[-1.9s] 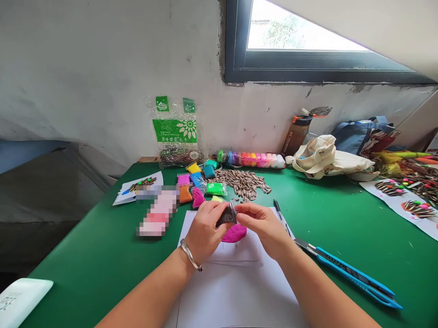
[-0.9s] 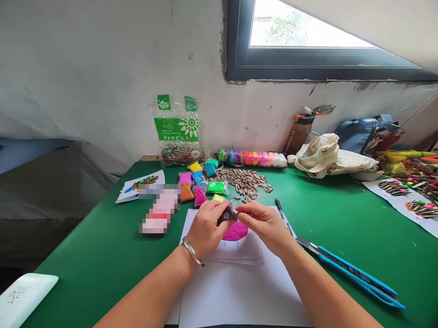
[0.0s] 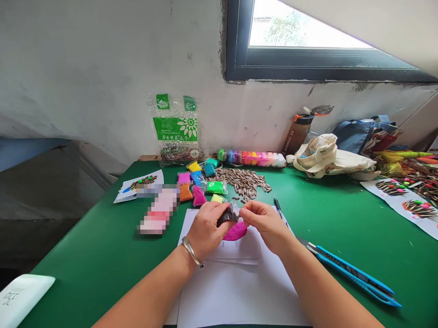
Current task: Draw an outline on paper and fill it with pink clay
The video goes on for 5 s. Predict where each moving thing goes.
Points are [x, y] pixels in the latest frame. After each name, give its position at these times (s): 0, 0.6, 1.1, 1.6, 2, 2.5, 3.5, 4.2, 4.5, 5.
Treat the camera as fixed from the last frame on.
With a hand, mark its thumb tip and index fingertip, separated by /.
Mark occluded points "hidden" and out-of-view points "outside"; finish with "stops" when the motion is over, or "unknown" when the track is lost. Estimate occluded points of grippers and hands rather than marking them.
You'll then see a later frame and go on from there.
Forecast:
left hand: [231, 219]/[233, 206] [231, 219]/[233, 205] [233, 222]/[236, 209] [241, 229]/[238, 207] [237, 226]/[243, 210] [235, 220]/[242, 218] [233, 218]/[239, 220] [230, 218]/[231, 203] [232, 219]/[238, 217] [231, 217]/[238, 217]
right hand: [240, 210]/[244, 217] [241, 211]/[239, 213] [242, 208]/[243, 223] [240, 217]/[240, 222] [237, 219]/[239, 226] [237, 214]/[237, 221] [236, 216]/[236, 219] [238, 212]/[239, 219] [236, 213]/[235, 220] [238, 210]/[239, 220]

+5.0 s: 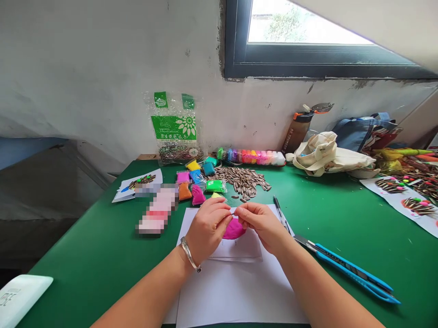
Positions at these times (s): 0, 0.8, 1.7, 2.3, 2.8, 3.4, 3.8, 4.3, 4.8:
tiny black clay ball: hidden hidden hidden [225, 223] [218, 227] [211, 232] [206, 236] stops
left hand: [230, 216]/[237, 216] [230, 217]/[236, 217] [229, 218]/[234, 220] [213, 205]/[217, 205] [203, 216]/[207, 214] [203, 218]/[208, 217] [204, 218]/[208, 219] [204, 219]/[209, 221] [204, 219]/[209, 223]
right hand: [237, 209]/[238, 219] [234, 213]/[234, 221] [235, 215]/[236, 220] [227, 223]/[228, 229] [220, 230]/[218, 239] [214, 232]/[215, 238] [216, 233]/[207, 235] stops

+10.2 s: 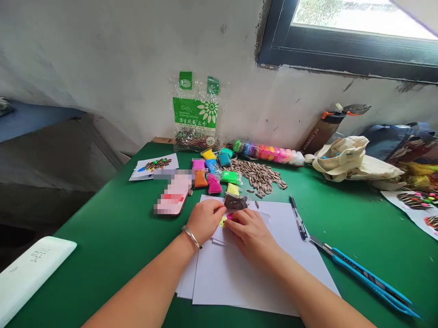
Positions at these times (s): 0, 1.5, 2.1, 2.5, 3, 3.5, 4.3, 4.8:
left hand: [223, 208]/[226, 214] [223, 208]/[227, 212] [223, 207]/[227, 213] [223, 207]/[227, 211] [242, 215]/[245, 223] [229, 206]/[232, 203] [230, 209]/[233, 200] [230, 209]/[232, 199]
right hand: [234, 230]/[225, 227] [240, 222]/[229, 220] [235, 228]/[222, 222] [245, 216]/[232, 212] [242, 219]/[233, 216] [260, 202]/[257, 205] [256, 203]/[251, 205] [252, 201]/[246, 202]

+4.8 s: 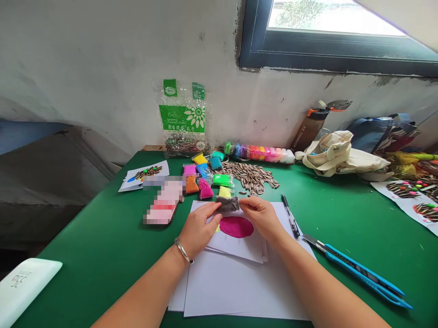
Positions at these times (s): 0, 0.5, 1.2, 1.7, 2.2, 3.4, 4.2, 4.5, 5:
left hand: [220, 215]/[223, 204] [220, 213]/[221, 204] [203, 223]/[219, 223] [205, 229]/[219, 232] [200, 235]/[219, 234] [204, 234]/[222, 232] [203, 232]/[221, 229] [204, 230]/[220, 229] [206, 231]/[221, 236]
right hand: [242, 205]/[237, 206] [239, 203]/[239, 201] [254, 203]/[244, 194] [251, 218]/[238, 222] stops

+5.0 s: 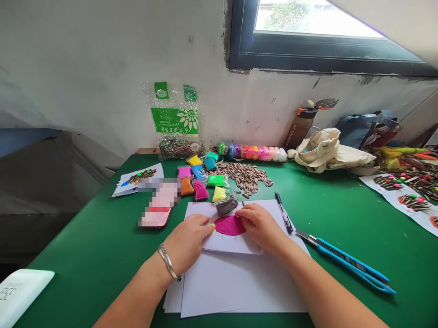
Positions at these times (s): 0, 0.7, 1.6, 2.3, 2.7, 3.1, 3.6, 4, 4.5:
black clay packet: [227, 207] [226, 207] [213, 216] [215, 218] [215, 220] [215, 221] [215, 220] [215, 217] [214, 217]
left hand: [202, 232]/[216, 236] [205, 223]/[213, 225] [221, 221]/[222, 213] [223, 220]/[223, 213] [224, 221]/[225, 216] [225, 220]/[225, 218] [226, 221]/[225, 218] [225, 219]/[223, 214] [223, 218]/[223, 213]
right hand: [245, 216]/[234, 219] [233, 203]/[233, 187] [230, 223]/[227, 212] [235, 221]/[228, 214] [229, 226]/[224, 218] [231, 224]/[229, 226] [232, 224]/[233, 227] [235, 215]/[241, 217] [239, 211]/[237, 207]

